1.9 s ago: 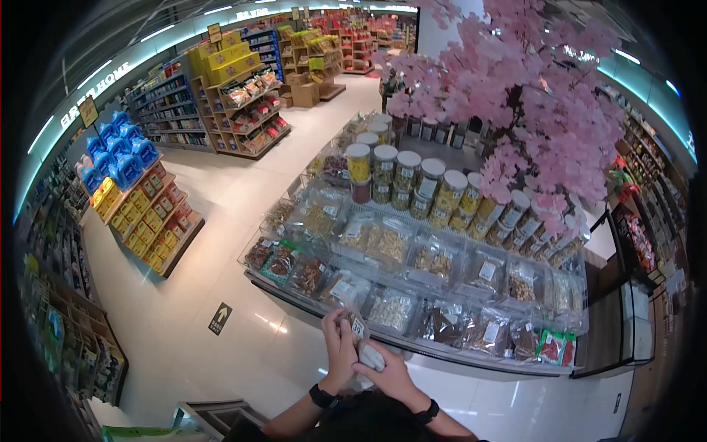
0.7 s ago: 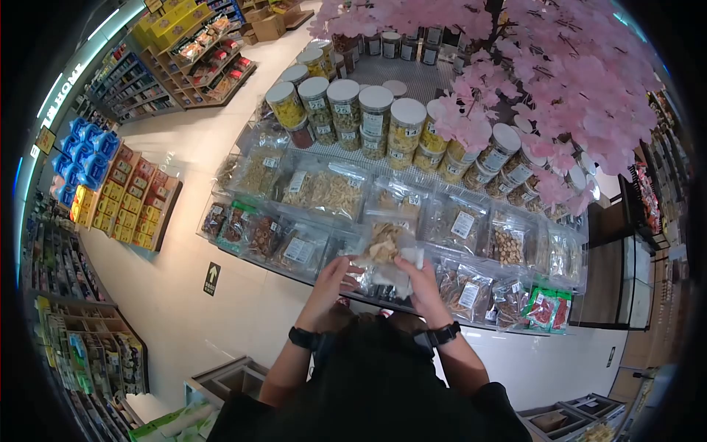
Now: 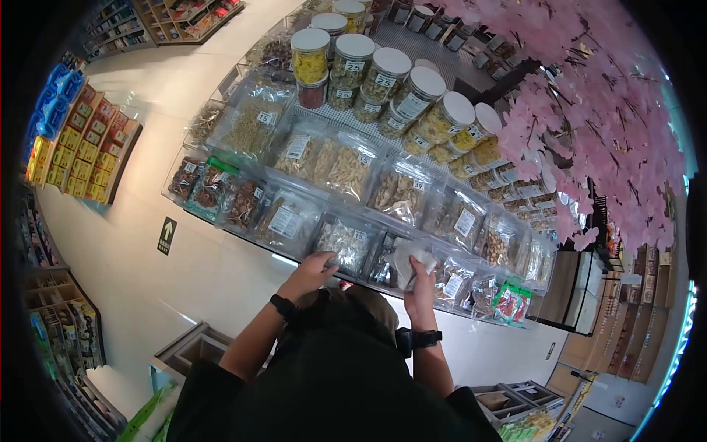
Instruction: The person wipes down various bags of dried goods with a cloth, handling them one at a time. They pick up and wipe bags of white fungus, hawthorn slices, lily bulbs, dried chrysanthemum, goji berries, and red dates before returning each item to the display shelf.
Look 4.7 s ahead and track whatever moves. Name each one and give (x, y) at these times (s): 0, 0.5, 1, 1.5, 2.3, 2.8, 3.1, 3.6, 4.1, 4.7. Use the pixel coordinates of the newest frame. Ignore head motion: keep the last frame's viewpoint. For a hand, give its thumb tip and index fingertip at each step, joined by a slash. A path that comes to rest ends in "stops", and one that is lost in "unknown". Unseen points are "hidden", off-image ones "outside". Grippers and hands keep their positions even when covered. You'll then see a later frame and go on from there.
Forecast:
white cleaning cloth: (410, 263) (412, 316) (423, 322) (391, 290) (345, 375) (417, 362) (397, 403) (405, 397) (407, 382) (355, 326)
clear bag of white dried pieces, tag 15: (344, 244) (344, 244) (348, 247) (352, 293) (345, 324) (375, 344) (370, 350) (366, 356) (364, 347) (339, 292)
left hand: (336, 269)/(334, 254) (343, 248)/(335, 243) (338, 242)/(337, 248) (337, 292)/(338, 298) (312, 351)/(316, 355) (354, 362)/(354, 359) (361, 369)/(372, 332) (369, 380)/(389, 349) (369, 364)/(379, 335) (339, 296)/(321, 272)
right hand: (413, 259)/(414, 254) (420, 315)/(424, 310) (433, 322)/(434, 316) (389, 305)/(395, 282) (358, 389)/(339, 383) (403, 368)/(408, 345) (387, 411)/(394, 406) (397, 405)/(406, 397) (394, 392)/(413, 370) (346, 326)/(344, 312)

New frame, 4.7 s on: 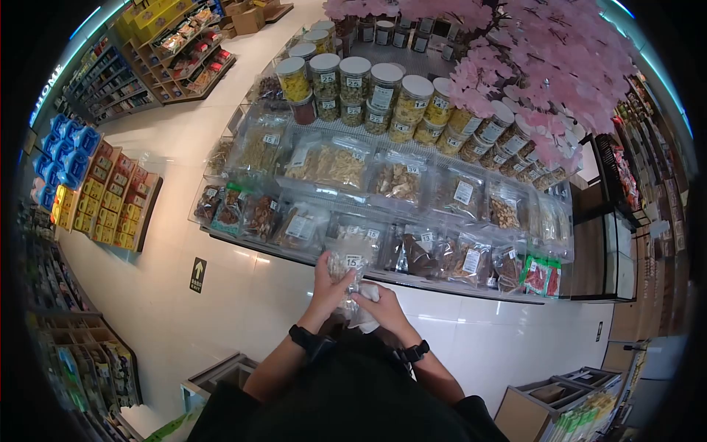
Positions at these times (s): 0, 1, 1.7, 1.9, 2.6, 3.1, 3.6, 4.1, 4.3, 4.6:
white cleaning cloth: (368, 296) (377, 261) (383, 297) (372, 275) (295, 305) (295, 322) (280, 331) (259, 343) (287, 347) (259, 334)
clear bag of white dried pieces, tag 15: (351, 271) (357, 241) stops
clear bag of tan roots with white label: (302, 225) (302, 225) (293, 231) (298, 244) (285, 300) (265, 293) (302, 314) (307, 286) (320, 300) (298, 284)
left hand: (349, 270)/(332, 254) (300, 235)/(284, 219) (288, 242)/(289, 240) (283, 253)/(288, 245) (265, 312)/(277, 296) (241, 301)/(250, 289) (278, 323)/(278, 295) (306, 328)/(321, 310) (312, 322)/(329, 306) (309, 314)/(328, 302)
right hand: (358, 295)/(356, 285) (376, 252)/(383, 254) (390, 286)/(394, 286) (375, 274)/(386, 269) (294, 315)/(295, 294) (292, 336)/(298, 320) (308, 346)/(313, 329) (258, 362)/(258, 343) (280, 356)/(289, 342) (253, 352)/(254, 330)

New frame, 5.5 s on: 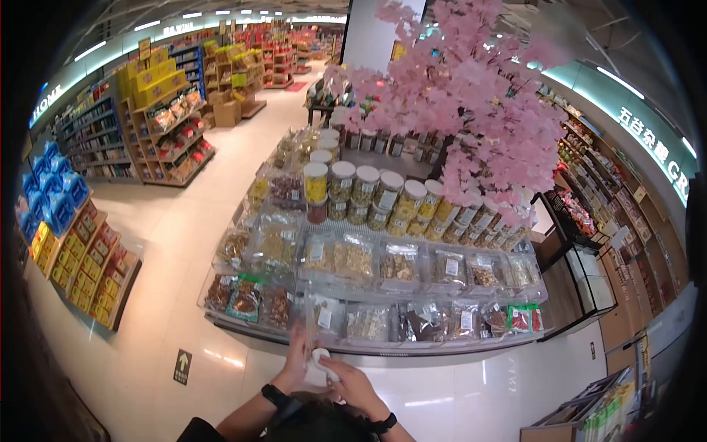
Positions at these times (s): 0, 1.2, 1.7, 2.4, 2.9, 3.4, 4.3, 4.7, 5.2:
white cleaning cloth: (323, 362) (407, 372) (399, 376) (383, 338) (305, 334) (315, 337) (338, 322) (326, 322) (330, 324)
clear bag of tan roots with white label: (310, 345) (315, 314) stops
clear bag of hawthorn slices: (278, 307) (278, 307) (274, 301) (284, 299) (317, 291) (320, 309) (315, 317) (306, 319) (308, 324)
left hand: (303, 331)/(307, 324) (273, 313)/(260, 302) (282, 309)/(281, 310) (270, 309)/(272, 314) (290, 317)/(297, 303) (301, 340)/(311, 327) (317, 340)/(304, 309) (298, 328)/(310, 306) (305, 325)/(317, 304)
right hand: (334, 379)/(323, 360) (413, 372)/(411, 361) (402, 378)/(403, 364) (392, 341)/(392, 330) (320, 357)/(302, 338) (328, 355)/(317, 336) (325, 341)/(331, 322) (326, 335)/(323, 311) (332, 338)/(327, 315)

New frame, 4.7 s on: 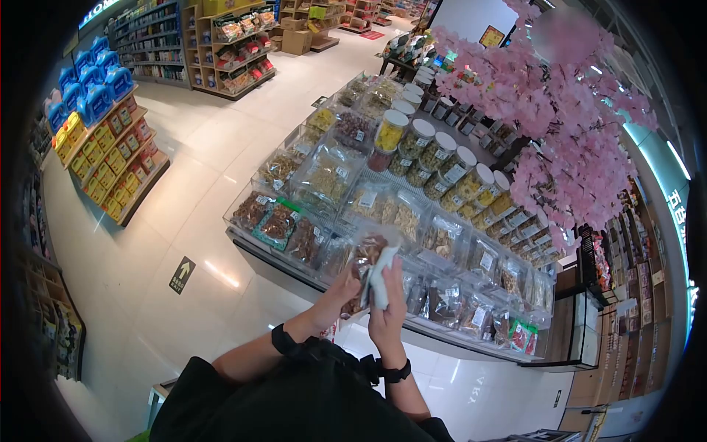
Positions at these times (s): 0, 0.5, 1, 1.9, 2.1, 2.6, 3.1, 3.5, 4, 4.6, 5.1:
white cleaning cloth: (381, 277) (384, 281) (368, 292) (403, 309) (411, 334) (409, 372) (386, 369) (384, 381) (391, 370) (400, 378) (401, 396)
clear bag of hawthorn slices: (365, 269) (367, 275) (355, 264) (352, 287) (316, 279) (309, 242) (324, 257) (312, 242) stops
left hand: (353, 276)/(367, 255) (360, 274)/(374, 255) (339, 258)/(366, 257) (354, 283)/(364, 277) (317, 275)/(316, 266) (314, 245)/(310, 221) (321, 283)/(319, 256) (306, 252)/(307, 240) (284, 239)/(284, 231) (379, 356)/(386, 349) (395, 415)/(412, 405)
right hand: (376, 290)/(382, 265) (380, 296)/(384, 270) (371, 313)/(364, 289) (405, 312)/(408, 305) (417, 334)/(418, 328) (415, 373)/(417, 369) (390, 372)/(393, 367) (388, 383)/(392, 378) (394, 373)/(397, 367) (411, 381)/(410, 366) (411, 405)/(398, 376)

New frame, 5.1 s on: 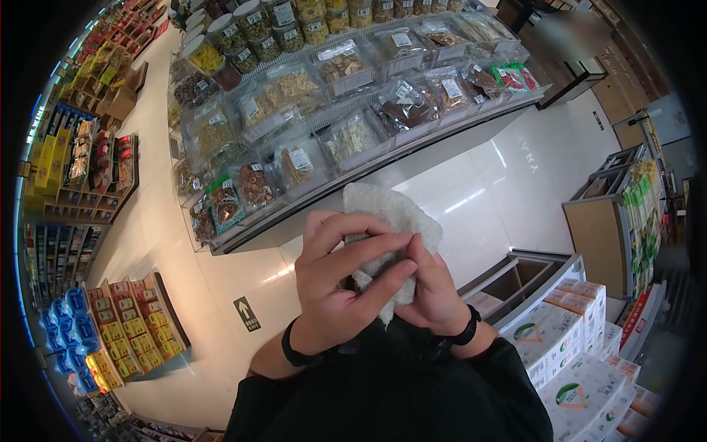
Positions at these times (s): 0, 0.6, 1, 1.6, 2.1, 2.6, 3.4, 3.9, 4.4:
white cleaning cloth: (392, 234) (402, 225) (391, 211) (387, 216) (386, 228) (350, 236) (145, 255) (193, 196) (292, 189)
left hand: (405, 266)/(403, 237) (411, 260)/(410, 234) (395, 246)/(396, 222) (394, 269)/(395, 246) (390, 280)/(391, 259) (343, 277)/(341, 256) (137, 275)/(134, 267) (146, 233)/(144, 222) (211, 226)/(210, 227)
right hand: (412, 236)/(369, 214) (429, 219)/(377, 213) (412, 222)/(373, 189) (411, 247)/(357, 192) (405, 251)/(361, 199) (353, 254)/(338, 212) (140, 261)/(145, 240) (191, 196)/(197, 185) (294, 182)/(293, 179)

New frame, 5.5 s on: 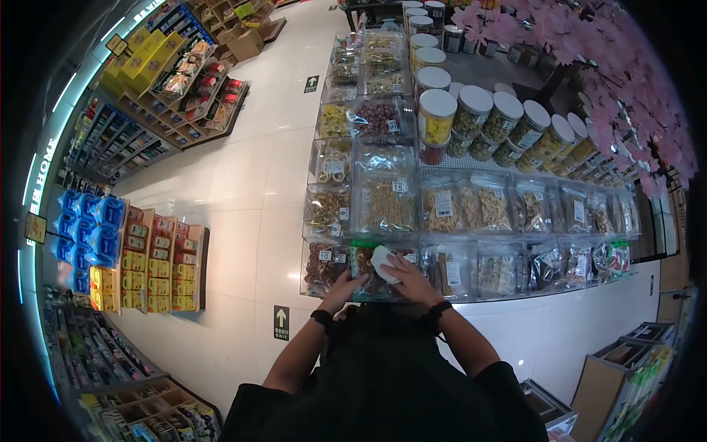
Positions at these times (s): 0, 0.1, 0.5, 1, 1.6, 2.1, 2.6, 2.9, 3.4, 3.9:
white cleaning cloth: (383, 263) (383, 264) (391, 255) (266, 224) (256, 224) (241, 219) (244, 215) (246, 213) (248, 211) (251, 244)
green-edged bag of dried red fruit slices: (367, 269) (365, 268) (326, 268) (307, 222) (322, 228) (286, 219) (248, 203) (298, 207) (247, 205) (289, 214)
left hand: (367, 274)/(367, 275) (367, 269)/(367, 266) (318, 274)/(318, 270) (286, 241)/(297, 233) (277, 247)/(284, 236) (261, 255)/(267, 247) (224, 223)/(241, 217) (268, 234)/(276, 221) (249, 279)/(226, 218) (273, 277)/(279, 237)
right hand: (396, 284)/(382, 266) (397, 283)/(384, 263) (403, 272)/(395, 252) (282, 253)/(263, 227) (255, 256)/(252, 228) (246, 251)/(236, 224) (283, 262)/(273, 238) (283, 239)/(284, 227) (257, 276)/(243, 245) (262, 286)/(234, 257)

